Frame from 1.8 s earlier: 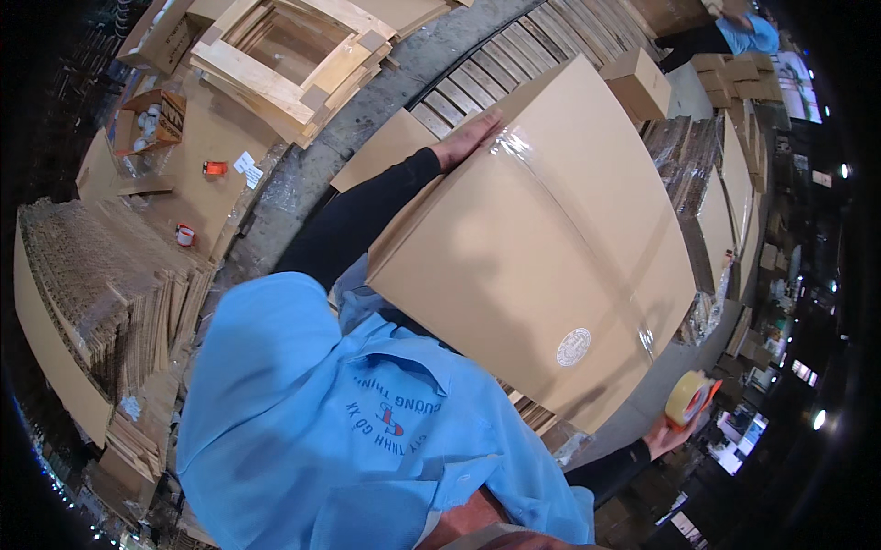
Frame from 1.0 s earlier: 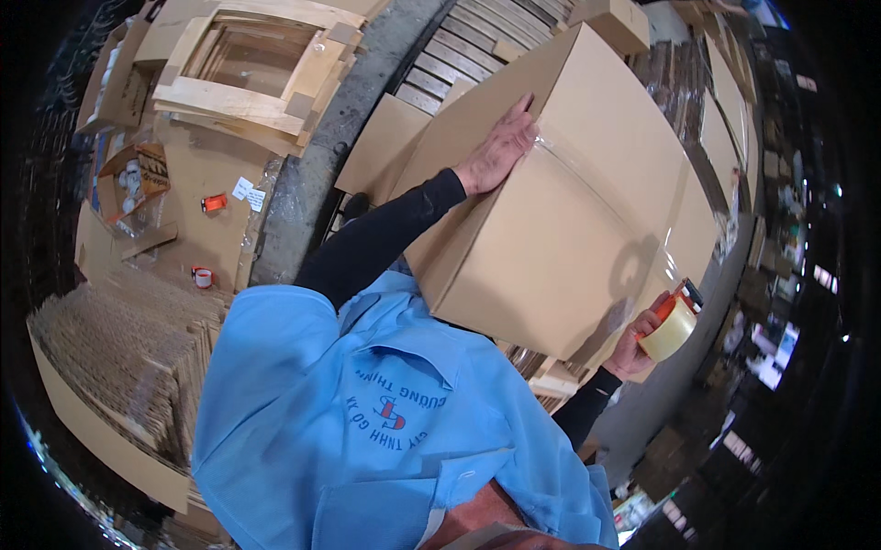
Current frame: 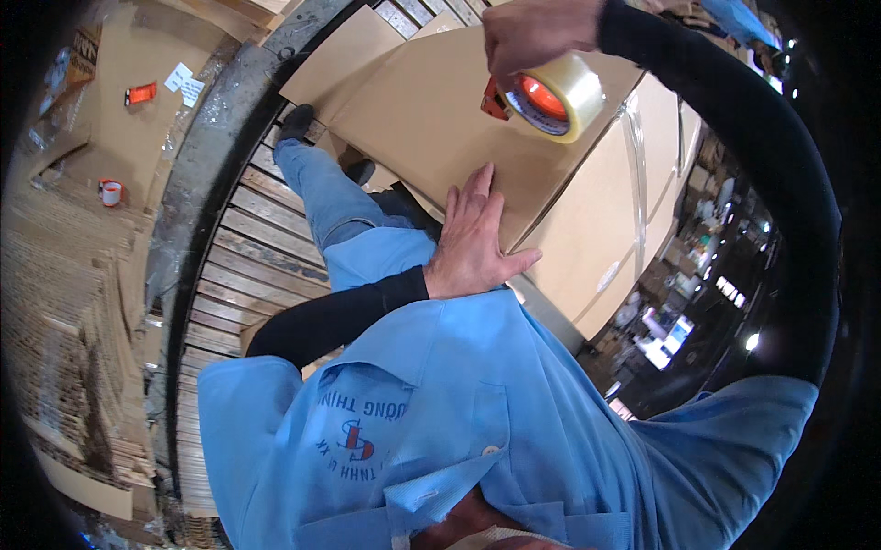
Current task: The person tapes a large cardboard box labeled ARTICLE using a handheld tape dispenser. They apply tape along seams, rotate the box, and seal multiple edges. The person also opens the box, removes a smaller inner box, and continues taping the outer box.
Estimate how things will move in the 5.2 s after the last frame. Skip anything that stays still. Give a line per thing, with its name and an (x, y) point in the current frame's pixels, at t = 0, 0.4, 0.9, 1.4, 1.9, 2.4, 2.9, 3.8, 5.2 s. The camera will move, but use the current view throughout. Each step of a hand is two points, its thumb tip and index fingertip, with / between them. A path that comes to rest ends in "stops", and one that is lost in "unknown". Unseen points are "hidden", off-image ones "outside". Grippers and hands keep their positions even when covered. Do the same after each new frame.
orange tape dispenser with clear tape roll: (545, 96) (594, 140) (628, 247) (705, 136) (600, 48) (722, 142) (691, 185) (575, 318) (630, 137)
large cardboard box labeled ARTICLE: (530, 172) (531, 181) (568, 179) (558, 166) (541, 155) (555, 156) (546, 188) (583, 221) (583, 221)
left hand: (527, 259)/(495, 194) (530, 246)/(490, 178) (543, 255)/(576, 202) (599, 289)/(617, 246) (614, 208)/(623, 156) (627, 213)/(630, 170) (604, 189)/(612, 140) (593, 261)/(573, 227) (617, 26)/(628, 4)
right hand: (509, 97)/(513, 87) (557, 136)/(561, 125) (635, 255)/(634, 226) (704, 113)/(697, 93) (571, 41)/(575, 32) (706, 121)/(703, 112) (680, 172)/(678, 156) (545, 346)/(581, 335) (602, 140)/(638, 137)

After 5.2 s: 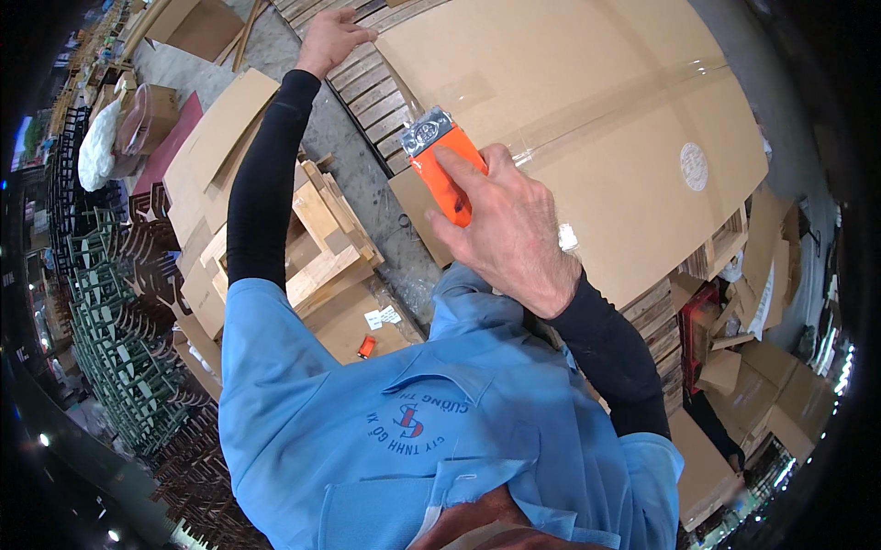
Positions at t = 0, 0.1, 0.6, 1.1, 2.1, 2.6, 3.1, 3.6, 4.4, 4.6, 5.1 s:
orange tape dispenser with clear tape roll: (446, 165) (444, 166) (445, 175) (526, 310) (565, 402) (621, 391) (728, 321) (701, 237) (699, 255) (692, 243) (674, 249)
large cardboard box labeled ARTICLE: (578, 131) (578, 131) (578, 131) (578, 131) (578, 131) (578, 131) (578, 131) (578, 131) (580, 177) (576, 186) (610, 275)
left hand: (368, 35)/(339, 15) (368, 36)/(339, 17) (408, 19)/(387, 6) (405, 24)/(406, 16) (396, 3)/outside (568, 245)/(542, 187) (584, 353)/(568, 351) (533, 186)/(460, 151) (372, 53)/(391, 53) (379, 114)/(377, 109) (545, 348)/(524, 354)
right hand: (444, 212)/(447, 152) (444, 214)/(445, 155) (442, 223)/(446, 166) (524, 363)/(529, 313) (555, 434)/(567, 403) (582, 397)/(584, 395) (727, 337)/(749, 306) (705, 261)/(715, 236) (706, 278)/(711, 254) (698, 263)/(716, 233) (690, 251)/(708, 222)

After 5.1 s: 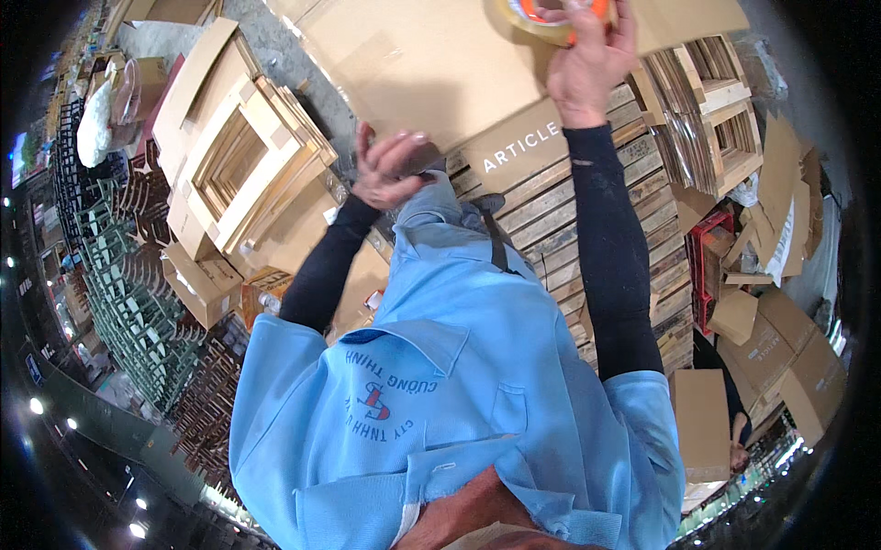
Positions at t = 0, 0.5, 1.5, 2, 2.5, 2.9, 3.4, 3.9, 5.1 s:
orange tape dispenser with clear tape roll: (557, 14) outside hidden hidden outside outside (673, 2) hidden outside
large cardboard box labeled ARTICLE: (468, 58) (505, 23) outside outside stops
left hand: (433, 182)/(401, 187) (384, 170)/(365, 176) (345, 244)/(340, 240) (573, 18)/(531, 28) outside/(521, 5) (605, 4)/outside (685, 44)/(657, 18) outside (604, 13)/outside
right hand: (571, 2)/outside (520, 7)/outside unknown

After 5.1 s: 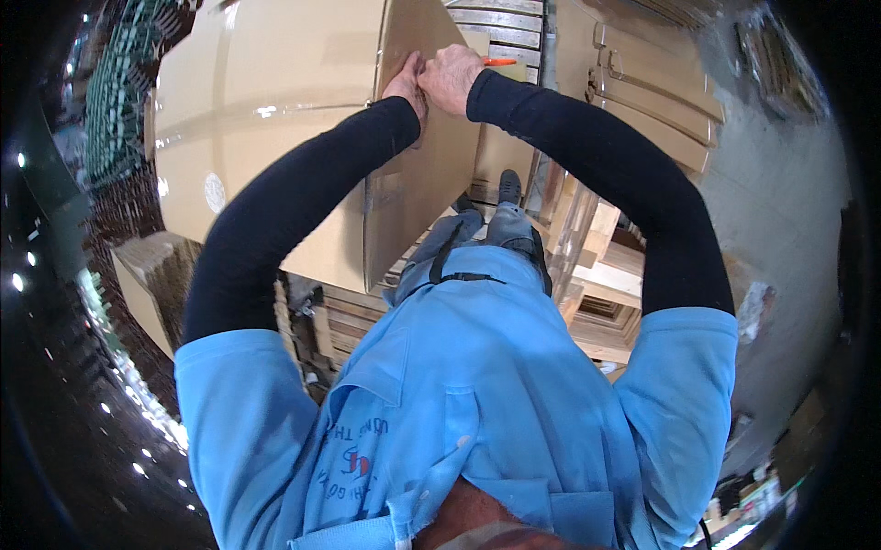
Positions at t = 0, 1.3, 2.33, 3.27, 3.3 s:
orange tape dispenser with clear tape roll: (501, 66) (390, 192) (379, 92) (370, 282) (374, 288)
left hand: (412, 131)/(419, 88) (431, 58)/(436, 16) outside outside outside
right hand: (445, 97)/(442, 85) (386, 229)/(381, 199) (374, 112)/(395, 76) (361, 310)/(368, 282) (360, 323)/(365, 296)

